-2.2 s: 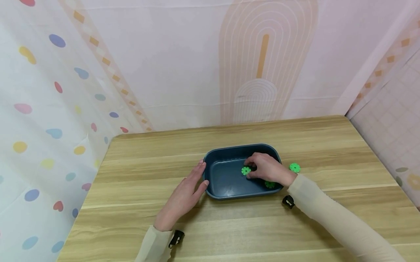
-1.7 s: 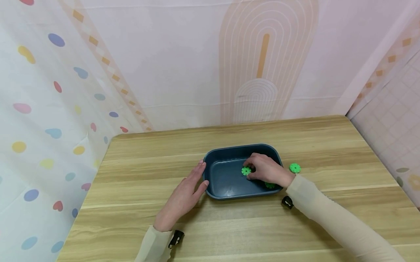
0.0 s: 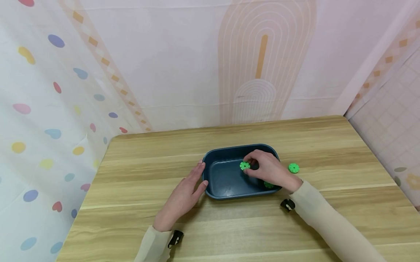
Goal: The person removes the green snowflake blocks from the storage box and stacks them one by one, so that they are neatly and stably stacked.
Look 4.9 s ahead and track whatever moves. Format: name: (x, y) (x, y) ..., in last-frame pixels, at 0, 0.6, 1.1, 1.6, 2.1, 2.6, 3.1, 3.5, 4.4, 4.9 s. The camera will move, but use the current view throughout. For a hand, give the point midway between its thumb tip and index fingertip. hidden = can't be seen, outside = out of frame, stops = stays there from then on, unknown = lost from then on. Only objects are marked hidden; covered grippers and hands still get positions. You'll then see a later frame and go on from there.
green snowflake block: (245, 166) (248, 164) (254, 164) (260, 162) (267, 160) (275, 160) (281, 159) (285, 159) (292, 160) (295, 162)
right hand: (234, 167) (237, 166) (243, 165) (249, 164) (256, 161) (264, 160) (269, 160) (274, 160) (280, 161) (284, 162)

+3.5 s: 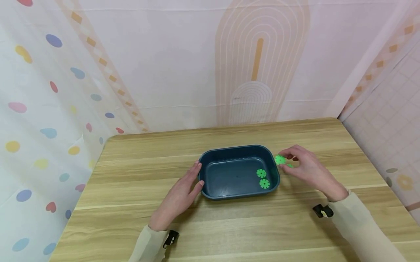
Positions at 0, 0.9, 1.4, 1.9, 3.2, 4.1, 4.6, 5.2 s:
green snowflake block: (280, 159) (287, 161) (290, 163) (291, 163) (289, 167) stops
right hand: (269, 160) (276, 162) (279, 163) stops

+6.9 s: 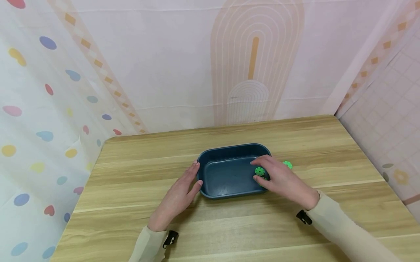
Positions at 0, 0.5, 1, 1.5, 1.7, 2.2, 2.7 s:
green snowflake block: (260, 171) hidden hidden hidden (240, 169) (240, 169) hidden
right hand: (242, 170) (234, 171) (230, 171) (221, 173) (224, 170) (227, 167) unknown

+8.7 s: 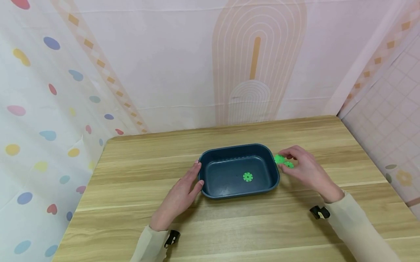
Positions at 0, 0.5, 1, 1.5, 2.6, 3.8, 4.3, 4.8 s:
green snowflake block: (280, 159) (286, 159) (290, 160) (290, 162) (288, 165) stops
right hand: (269, 160) (274, 161) (278, 161) (279, 162) (278, 165) (277, 165) (277, 165) (280, 158)

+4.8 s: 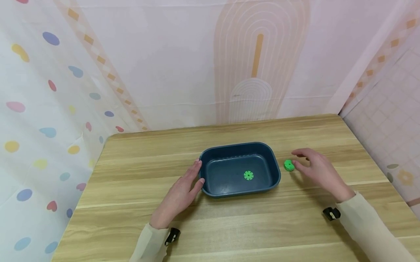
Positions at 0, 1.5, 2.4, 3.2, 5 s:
right hand: (281, 157) (241, 171) (237, 175) (233, 176) (237, 169)

